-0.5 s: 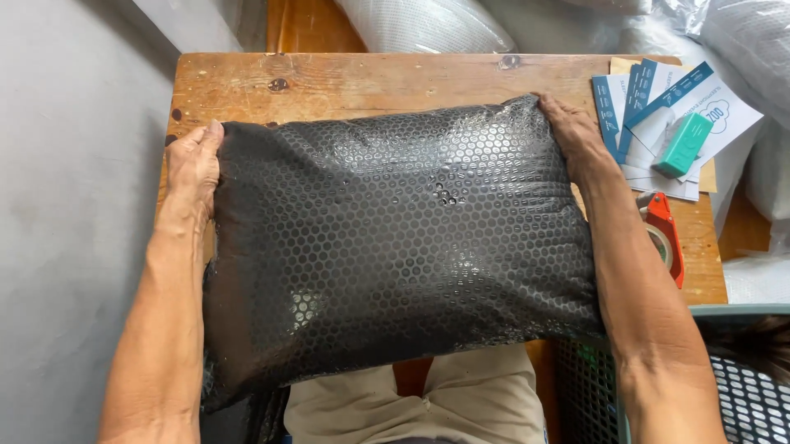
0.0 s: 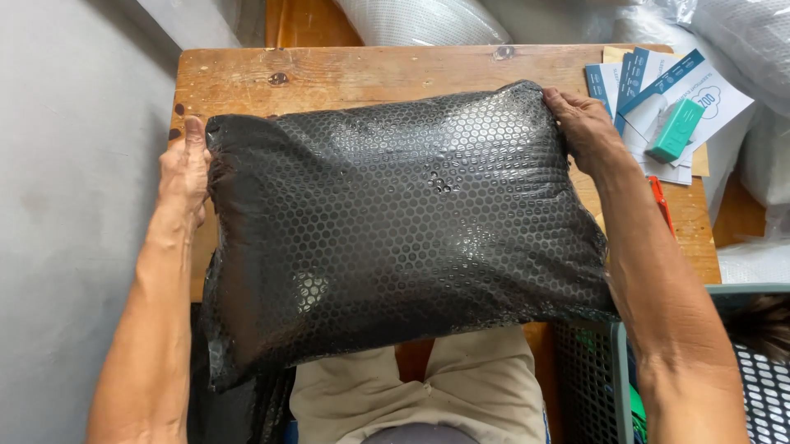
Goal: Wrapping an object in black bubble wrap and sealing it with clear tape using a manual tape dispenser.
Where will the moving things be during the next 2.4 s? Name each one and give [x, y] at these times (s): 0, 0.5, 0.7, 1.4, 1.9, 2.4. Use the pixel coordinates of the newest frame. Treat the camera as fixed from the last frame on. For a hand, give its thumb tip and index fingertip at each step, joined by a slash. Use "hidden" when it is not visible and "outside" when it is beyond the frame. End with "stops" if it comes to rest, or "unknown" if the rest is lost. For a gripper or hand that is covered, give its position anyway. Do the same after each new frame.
left hand: [197, 117]/[205, 137] [210, 170]/[233, 201] [196, 180]/[216, 190] [211, 283]/[243, 300] [222, 285]/[235, 314] [218, 305]/[236, 344]
right hand: [537, 84]/[535, 86] [516, 87]/[519, 91] [535, 87]/[541, 103] [588, 213]/[581, 239] [594, 257]/[586, 268] [586, 274]/[577, 293]

